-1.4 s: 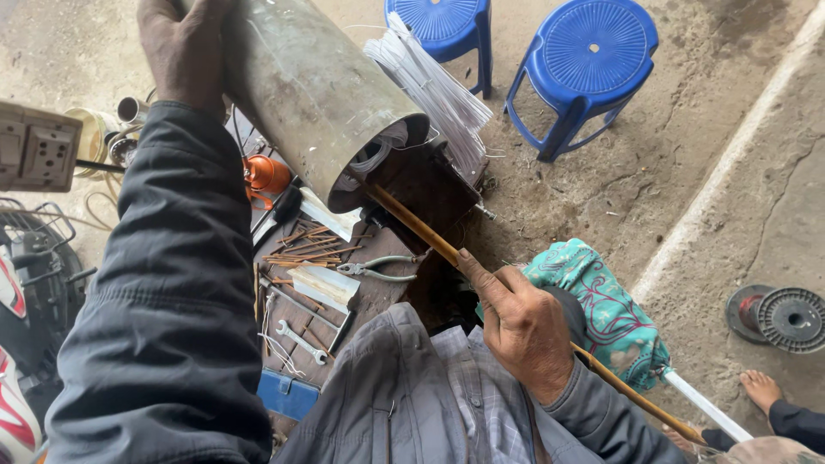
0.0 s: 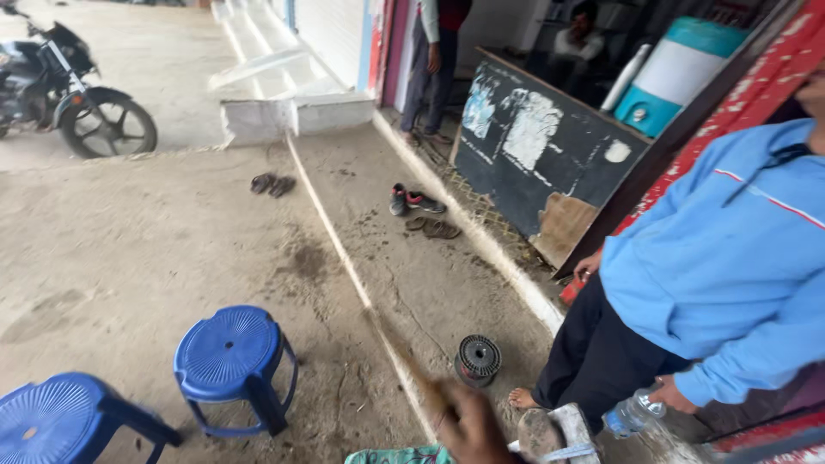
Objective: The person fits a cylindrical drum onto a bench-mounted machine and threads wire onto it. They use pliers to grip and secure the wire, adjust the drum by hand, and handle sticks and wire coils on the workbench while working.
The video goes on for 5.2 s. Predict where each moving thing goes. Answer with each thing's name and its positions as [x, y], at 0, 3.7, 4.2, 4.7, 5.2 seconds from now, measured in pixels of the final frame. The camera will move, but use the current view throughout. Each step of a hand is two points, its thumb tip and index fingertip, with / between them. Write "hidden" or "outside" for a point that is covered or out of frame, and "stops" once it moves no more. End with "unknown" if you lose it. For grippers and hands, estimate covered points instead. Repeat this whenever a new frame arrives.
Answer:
long bamboo stick: [423, 384] [293, 463] outside outside outside
right hand: [430, 403]/[430, 397] [323, 463]/[315, 450] outside outside outside

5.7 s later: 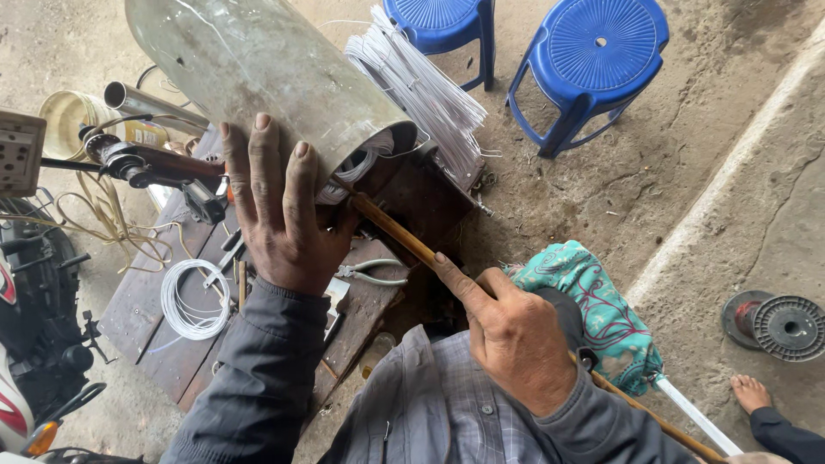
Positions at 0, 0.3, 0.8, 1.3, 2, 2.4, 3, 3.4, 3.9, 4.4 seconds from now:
large grey metal cylindrical drum: [268, 80] [287, 103] [294, 142] stops
long bamboo stick: [516, 316] [519, 337] [386, 351] [327, 348] [261, 253] [268, 244] stops
short flat wooden stick: [242, 286] [242, 286] [242, 286] [242, 286] hidden hidden [341, 287] [330, 306] [365, 295] [461, 315]
grey-handled pliers: [367, 272] [367, 272] [367, 272] [367, 272] [367, 272] [367, 272] [367, 272] [367, 272] [449, 336] [566, 353]
left hand: [359, 189]/[304, 149] [360, 220]/[310, 143] [353, 354]/[334, 322] [287, 348]/[270, 326] [260, 284]/[255, 270] unknown
right hand: [472, 307]/[440, 253] [486, 336]/[459, 303] [362, 341]/[355, 324] [386, 335]/[380, 321] [322, 302]/[327, 282] [357, 309]/[366, 279] [375, 334]/[378, 311] [362, 293]/[350, 264] [418, 352]/[411, 308] [530, 360]/[532, 342]

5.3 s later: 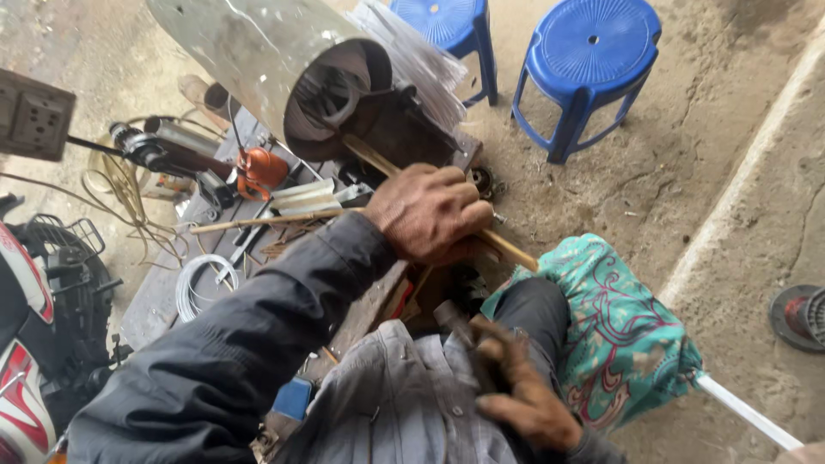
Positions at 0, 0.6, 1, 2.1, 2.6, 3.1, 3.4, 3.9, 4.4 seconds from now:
short flat wooden stick: [441, 206] [435, 196] [434, 197] [431, 198] [429, 192] [429, 196] [429, 193] [424, 193] [421, 190]
grey-handled pliers: [470, 348] [521, 285] [518, 318] [613, 320] [544, 293] [573, 314] [616, 318] [549, 290] [645, 315]
left hand: [480, 250]/[471, 220] [470, 243]/[455, 212] [473, 246]/[458, 214] [468, 238]/[452, 210] [467, 232]/[453, 206] [461, 234]/[457, 209] [464, 234]/[454, 205] [459, 230]/[447, 207] [458, 225]/[451, 201]
right hand: [487, 401]/[487, 317] [485, 316]/[564, 262] [482, 318]/[559, 278] [515, 333]/[622, 291] [493, 326]/[572, 260] [508, 330]/[621, 280] [513, 321]/[618, 308] [521, 326]/[584, 278] [550, 328]/[578, 285]

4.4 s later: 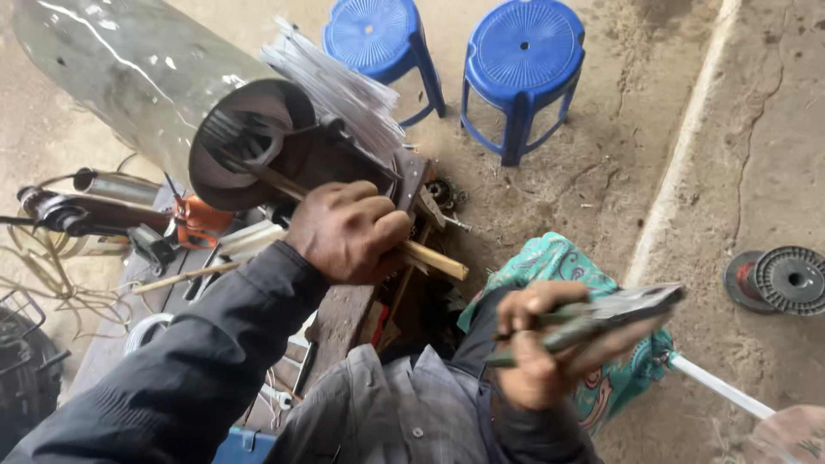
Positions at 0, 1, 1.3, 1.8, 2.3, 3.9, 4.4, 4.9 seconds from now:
short flat wooden stick: [358, 223] [347, 223] [336, 224] [330, 229] [321, 234] hidden hidden [246, 381]
grey-handled pliers: [593, 322] [579, 344] [570, 354] [418, 298] [504, 333] hidden hidden [343, 301]
left hand: [404, 252]/[392, 230] [396, 257]/[372, 234] [384, 259]/[361, 237] [372, 264]/[347, 239] [367, 266]/[340, 243] unknown
right hand: [508, 346]/[530, 296] [470, 335]/[500, 307] [462, 360]/[511, 322] [404, 335]/[441, 328] [415, 306]/[443, 289] [550, 374]/[557, 323] [530, 407]/[519, 334] [371, 319]/[336, 281]

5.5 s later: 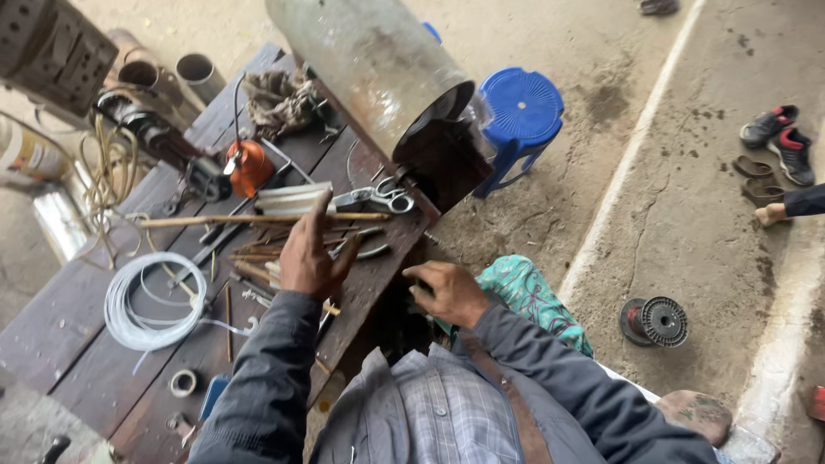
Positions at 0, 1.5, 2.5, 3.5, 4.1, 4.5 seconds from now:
large grey metal cylindrical drum: [367, 71] [358, 49] [372, 57] [386, 61] [370, 74] [384, 90]
left hand: [356, 240]/[324, 191] [375, 154]/[359, 81] [437, 109]/[448, 45] [403, 164]/[338, 116] [383, 169]/[329, 126] [469, 126]/[434, 77]
right hand: [411, 292]/[406, 273] [449, 151]/[438, 109] [467, 96]/[462, 101] [438, 186]/[440, 154] [419, 178]/[407, 169] [398, 153]/[394, 154]

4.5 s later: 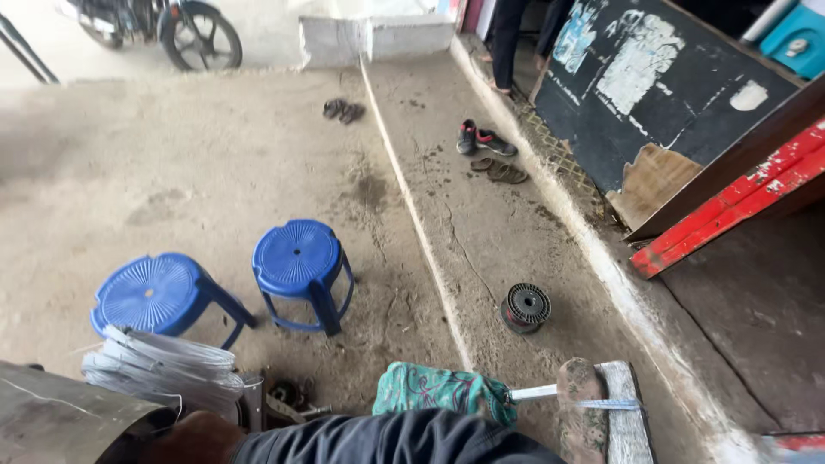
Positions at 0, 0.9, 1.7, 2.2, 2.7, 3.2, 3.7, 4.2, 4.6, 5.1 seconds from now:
large grey metal cylindrical drum: [71, 419] [0, 453] stops
left hand: [200, 366]/[122, 365] outside outside outside outside outside outside outside outside/[117, 458] outside/[113, 457]
right hand: [131, 463]/[134, 462] outside outside/[379, 461] outside/[393, 449] outside/[391, 453] outside/[384, 451] outside outside outside outside

